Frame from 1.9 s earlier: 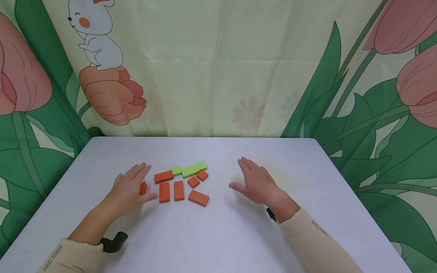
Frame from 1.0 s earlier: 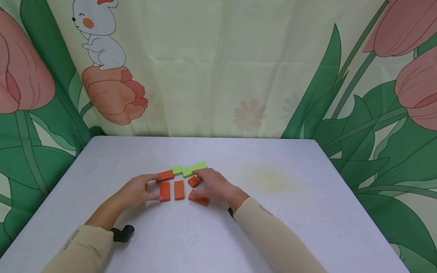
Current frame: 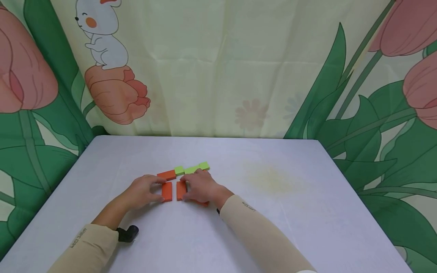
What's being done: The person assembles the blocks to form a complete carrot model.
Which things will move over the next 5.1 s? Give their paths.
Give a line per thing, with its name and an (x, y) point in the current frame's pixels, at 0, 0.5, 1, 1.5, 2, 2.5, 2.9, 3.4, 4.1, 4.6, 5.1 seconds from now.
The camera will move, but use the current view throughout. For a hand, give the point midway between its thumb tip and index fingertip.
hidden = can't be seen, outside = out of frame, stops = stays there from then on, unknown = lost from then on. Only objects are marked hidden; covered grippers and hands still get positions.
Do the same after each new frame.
orange rectangular block: (167, 191) (171, 199) (171, 207) (169, 211) (169, 211) (169, 211) (169, 211) (169, 211) (175, 212) stops
orange rectangular block: (181, 190) (181, 199) (180, 207) (179, 211) (179, 211) (179, 211) (179, 211) (179, 211) (185, 212) stops
orange rectangular block: (203, 202) hidden hidden hidden (201, 197) (199, 202) (198, 205) (193, 210) (196, 211) stops
left hand: (167, 192) (170, 201) (171, 209) (169, 213) (169, 213) (169, 213) (170, 213) (170, 213) (175, 215) stops
right hand: (183, 191) (183, 200) (182, 209) (180, 215) (199, 201) (201, 202) (200, 206) (196, 212) (199, 213) stops

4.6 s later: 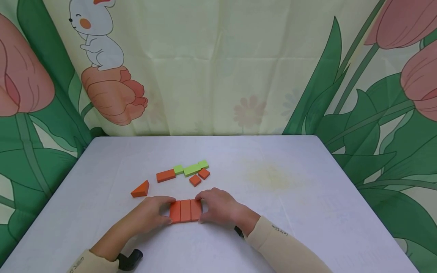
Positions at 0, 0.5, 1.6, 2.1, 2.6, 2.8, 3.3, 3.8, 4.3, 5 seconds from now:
green rectangular block: (192, 169) (192, 169) (192, 169) (192, 169) (192, 170) (189, 173) (182, 179) (182, 185) (192, 184) (190, 190)
orange square block: (195, 180) (195, 180) (195, 180) (195, 180) (195, 180) (195, 180) (195, 180) (198, 182) (205, 182) (205, 181)
orange rectangular block: (166, 175) (166, 175) (166, 175) hidden hidden hidden hidden (149, 177) (154, 177) (154, 177)
left hand: (176, 214) (177, 214) (177, 181) (187, 170) (191, 171) (188, 173) (180, 180) (181, 185) (190, 184) (189, 190)

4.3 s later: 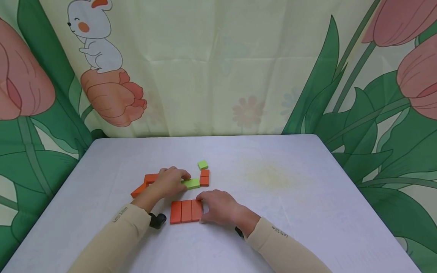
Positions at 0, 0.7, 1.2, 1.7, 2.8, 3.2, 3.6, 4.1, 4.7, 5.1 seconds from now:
green rectangular block: (191, 184) (189, 190) (188, 194) stops
left hand: (190, 184) (188, 190) (187, 194) (187, 195) (179, 209) stops
right hand: (200, 212) (200, 212) (200, 212) (200, 212) (199, 212) (199, 212) (199, 211) (198, 211) (203, 202) (210, 177)

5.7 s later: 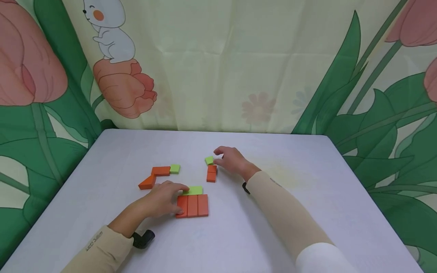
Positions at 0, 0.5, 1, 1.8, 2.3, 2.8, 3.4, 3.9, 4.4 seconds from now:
green square block: (210, 160) (209, 160) (207, 159) (206, 159) (203, 175) (201, 178) stops
right hand: (216, 158) (212, 159) (211, 158) (211, 158) (206, 175) (205, 179) (207, 180) stops

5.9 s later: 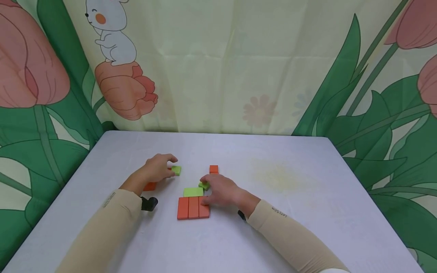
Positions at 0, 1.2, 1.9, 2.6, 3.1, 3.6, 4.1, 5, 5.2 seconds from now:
green square block: (176, 171) (182, 175) (183, 182) (183, 185) stops
left hand: (178, 168) (185, 176) (185, 183) (185, 186) (185, 185) (185, 192) (185, 196) stops
right hand: (202, 193) (203, 193) (203, 193) (202, 193) (202, 193) (202, 193) (202, 193) (218, 171) (218, 172)

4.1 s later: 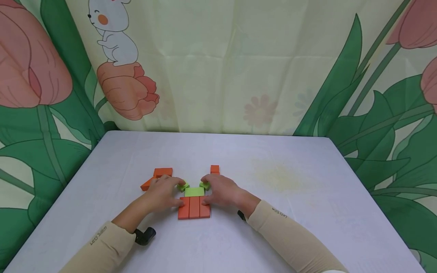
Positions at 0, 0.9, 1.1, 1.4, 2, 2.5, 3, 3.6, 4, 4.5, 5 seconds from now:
orange square block: hidden (215, 178) (215, 177) (216, 177) (219, 176) (221, 175) (222, 175) (206, 201) (200, 217) (198, 222) (199, 224)
right hand: (203, 193) (219, 170) (219, 172) (218, 173) (218, 173) (223, 173) (226, 175) (211, 200) (204, 217) (202, 221) (202, 223)

